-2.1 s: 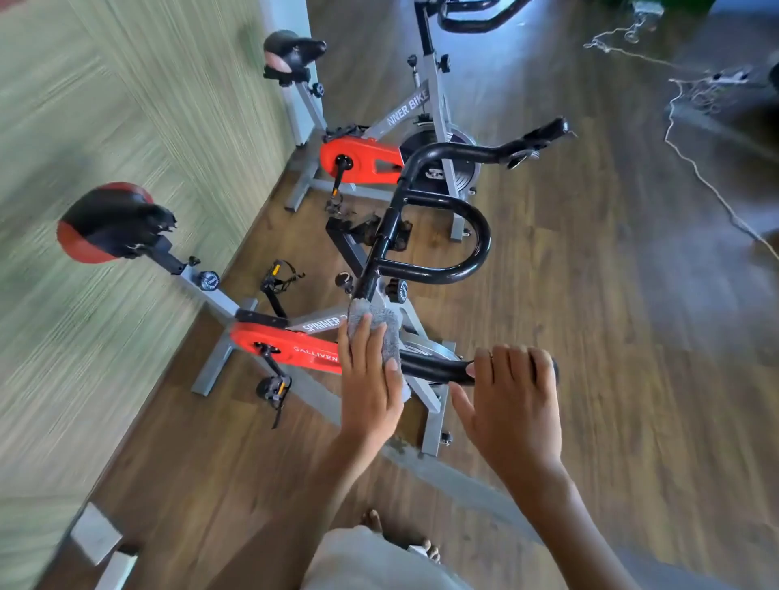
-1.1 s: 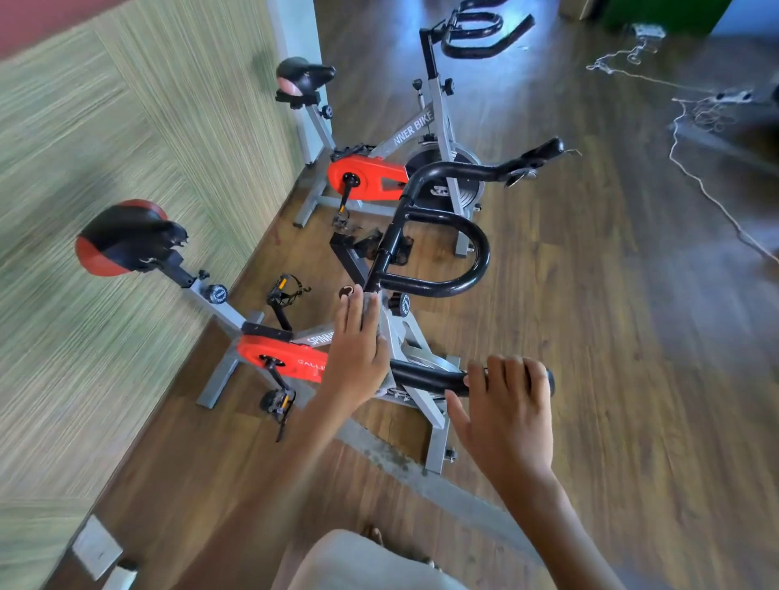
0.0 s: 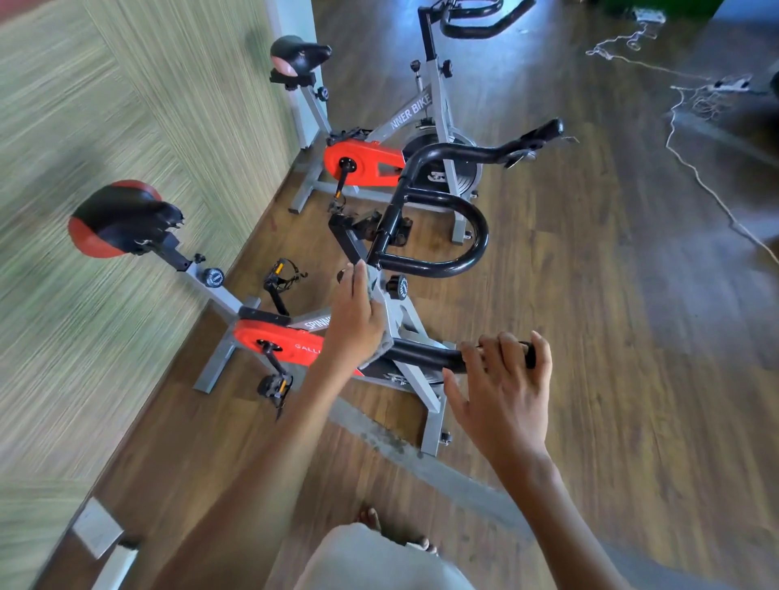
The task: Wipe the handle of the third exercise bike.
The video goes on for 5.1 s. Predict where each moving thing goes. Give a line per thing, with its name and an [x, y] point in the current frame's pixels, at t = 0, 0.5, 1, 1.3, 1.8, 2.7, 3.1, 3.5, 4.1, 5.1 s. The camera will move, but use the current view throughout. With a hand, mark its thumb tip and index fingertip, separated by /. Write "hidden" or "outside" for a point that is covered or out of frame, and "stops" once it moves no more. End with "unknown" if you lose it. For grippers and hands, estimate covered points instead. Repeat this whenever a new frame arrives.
grey cleaning cloth: [379, 311] [378, 302] [378, 335] [377, 360] [384, 353] [419, 371] [381, 357] [379, 354] [384, 362] [361, 353]
left hand: [368, 298]/[356, 263] [376, 311]/[367, 275] [367, 340]/[356, 302] [379, 365]/[361, 349] [399, 359]/[368, 340] [446, 392]/[423, 346] [387, 370]/[381, 328] [376, 385]/[382, 316] [379, 392]/[391, 331] [333, 374]/[375, 323]
right hand: [457, 364]/[480, 356] [453, 352]/[477, 365] [442, 355]/[468, 356] [435, 364]/[460, 354] [466, 369]/[484, 343] [488, 366]/[485, 337] [492, 364]/[484, 339] [482, 358]/[483, 334] [461, 356]/[474, 340] [445, 355]/[455, 338]

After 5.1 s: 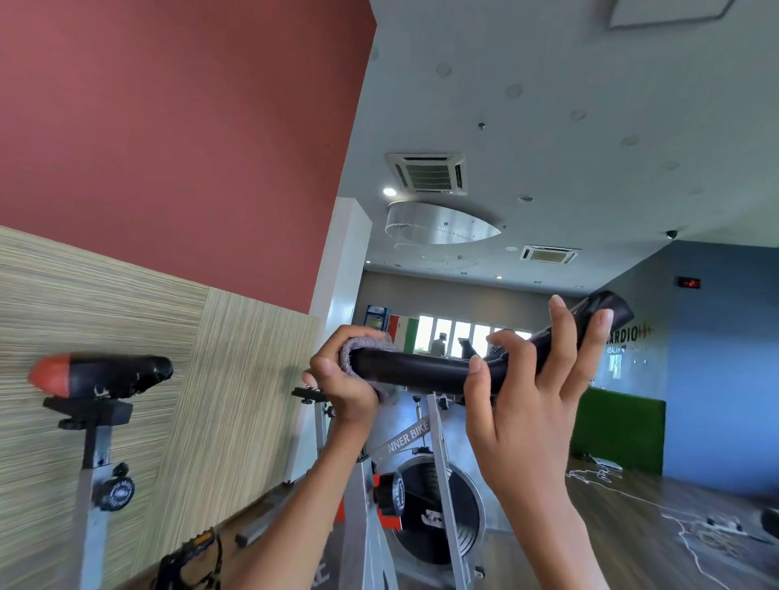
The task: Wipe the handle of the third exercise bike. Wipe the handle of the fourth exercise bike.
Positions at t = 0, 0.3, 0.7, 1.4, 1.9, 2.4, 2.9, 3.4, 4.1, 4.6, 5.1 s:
grey cleaning cloth: [360, 355] [363, 361] [377, 364] [405, 358] [405, 366] [442, 356] [529, 237] outside [657, 407] [552, 387] [512, 370]
left hand: [317, 340]/[387, 329] [322, 346]/[388, 329] [343, 356]/[400, 334] [395, 342]/[421, 353] [402, 337]/[422, 371] [448, 320]/[442, 372] [532, 235]/[528, 235] [772, 255]/outside [636, 391]/[641, 404] [546, 381]/[555, 390] [499, 359]/[509, 374]
right hand: [485, 352]/[494, 338] [480, 358]/[486, 344] [481, 357]/[491, 346] [477, 351]/[495, 365] [483, 362]/[499, 385] [522, 352]/[498, 368] [670, 265]/[665, 285] outside [706, 397]/[710, 407] [557, 394]/[558, 404] [492, 359]/[491, 371]

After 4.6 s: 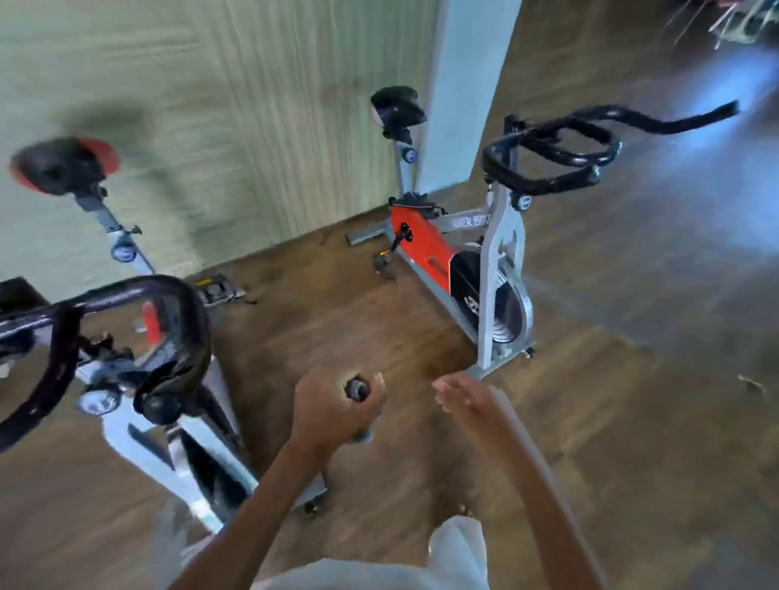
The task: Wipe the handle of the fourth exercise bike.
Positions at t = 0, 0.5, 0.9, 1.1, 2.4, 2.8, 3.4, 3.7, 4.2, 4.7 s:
grey cleaning cloth: [358, 397] [306, 333] [249, 425] [218, 460] [184, 372] [180, 382] [199, 373] [167, 380] [169, 394] [165, 406]
left hand: [378, 374]/[358, 403] [295, 302]/[307, 331] [206, 413]/[252, 429] [126, 537]/[198, 476] [111, 371]/[135, 389] [145, 370]/[145, 392] [129, 420]/[132, 393] [172, 337]/[153, 362] [200, 340]/[180, 363] [194, 358]/[164, 380]
right hand: [438, 385]/[433, 394] [319, 283]/[321, 297] [221, 295]/[227, 313] [170, 301]/[180, 320] [202, 316]/[187, 327] [200, 313]/[180, 332] [203, 315]/[175, 328] stops

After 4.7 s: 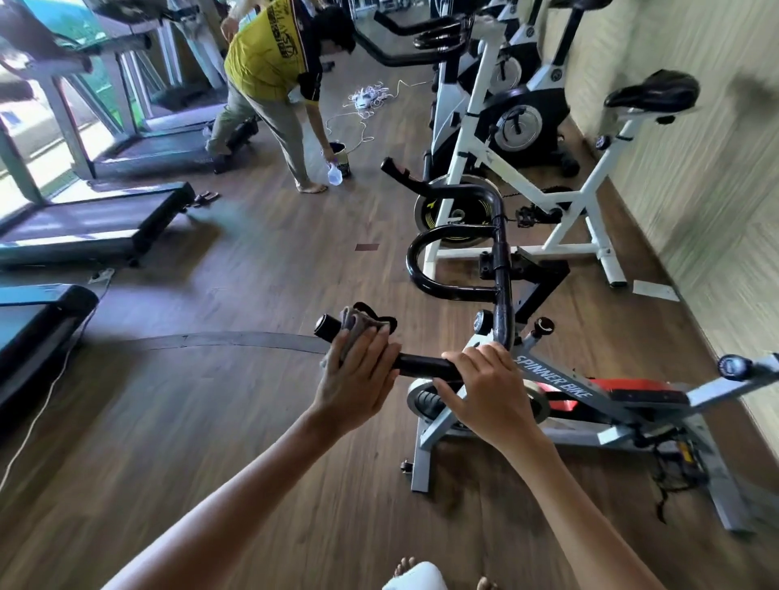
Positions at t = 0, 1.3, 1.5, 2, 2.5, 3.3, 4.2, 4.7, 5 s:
grey cleaning cloth: [355, 328] [364, 358] [369, 372] [362, 353] [362, 363] [351, 337] [416, 367] [435, 395] [434, 369]
left hand: [392, 356]/[388, 336] [385, 362]/[347, 353] [390, 376]/[343, 364] [364, 358]/[314, 342] [376, 365]/[328, 353] [358, 339]/[307, 326] [450, 382]/[448, 351] [430, 370]/[430, 357] [441, 356]/[427, 353]
right hand: [439, 376]/[453, 358] [432, 377]/[449, 350] [431, 378]/[449, 349] [450, 382]/[463, 346] [452, 380]/[465, 345] [454, 382]/[467, 347] [500, 365]/[473, 351] [496, 368]/[476, 360] [493, 363]/[473, 359]

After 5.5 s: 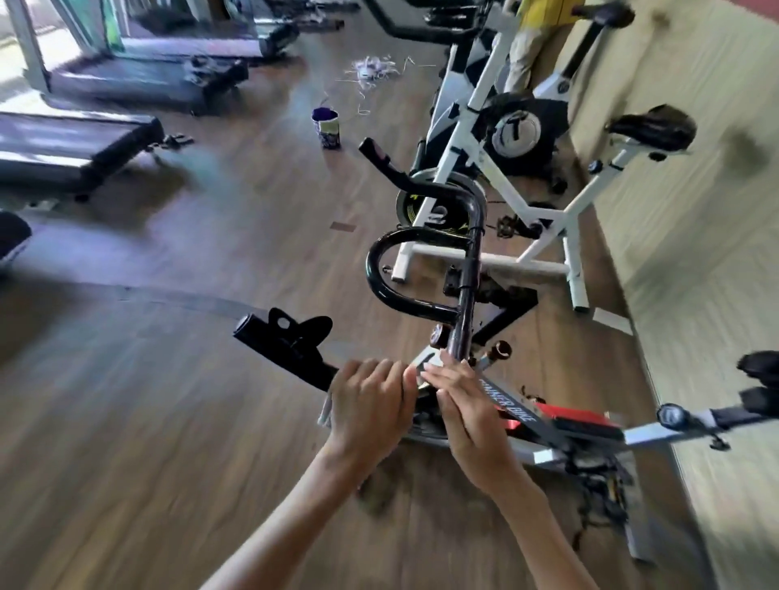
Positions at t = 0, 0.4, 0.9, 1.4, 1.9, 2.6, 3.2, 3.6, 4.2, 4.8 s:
grey cleaning cloth: [329, 408] [344, 385] [431, 382] [440, 351] [441, 356] [447, 340] [415, 377] [412, 376] [403, 389] [390, 391]
left hand: [406, 360]/[400, 385] [314, 378]/[317, 354] [350, 388]/[340, 362] [357, 383]/[353, 368] [357, 383]/[352, 379] [305, 359]/[313, 333] [285, 333]/[285, 305] [296, 346]/[260, 296] [304, 353]/[275, 309] [302, 362]/[278, 314]
right hand: [441, 385]/[424, 369] [333, 388]/[358, 360] [418, 412]/[438, 371] [424, 366]/[443, 331] [428, 366]/[451, 330] [444, 353]/[472, 318] [401, 379]/[443, 358] [398, 387]/[410, 366] [396, 403]/[424, 376] [392, 412]/[406, 380]

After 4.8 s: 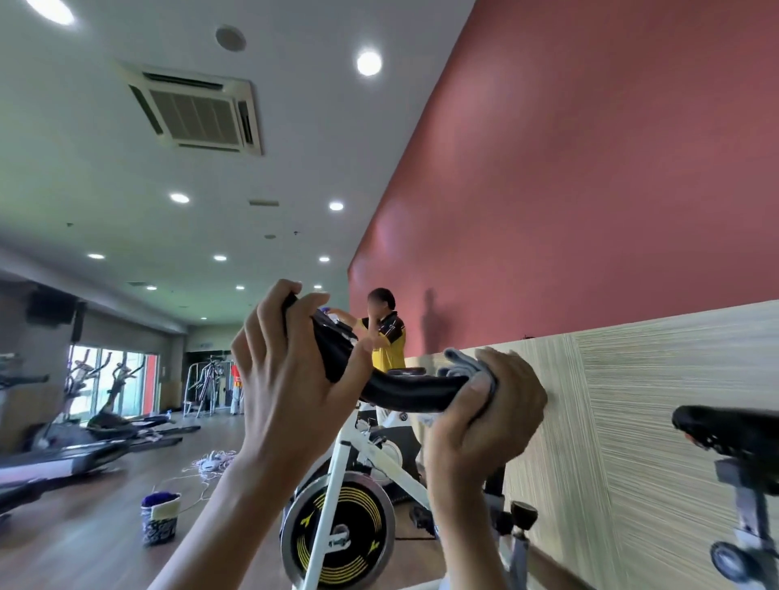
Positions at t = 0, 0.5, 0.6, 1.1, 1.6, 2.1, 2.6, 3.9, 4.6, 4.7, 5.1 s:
grey cleaning cloth: [469, 371] [482, 382] [479, 386] [475, 382] [507, 384] [502, 389] [510, 385] [507, 386] [467, 373] [463, 364] [578, 301]
left hand: [362, 337]/[322, 301] [350, 332]/[324, 302] [350, 333]/[322, 303] [350, 332]/[324, 300] [376, 354]/[348, 321] [378, 356]/[367, 351] [385, 360]/[369, 356] [392, 379]/[365, 354] [391, 414]/[365, 393] [392, 405]/[369, 391] [481, 353]/[480, 400]
right hand: [490, 367]/[477, 352] [477, 387]/[503, 357] [477, 384]/[500, 358] [529, 375]/[479, 351] [563, 357]/[496, 356] [545, 372]/[495, 347] [584, 375]/[494, 357] [563, 361]/[498, 360] [458, 337]/[467, 380] [457, 324]/[468, 370] [587, 248]/[611, 321]

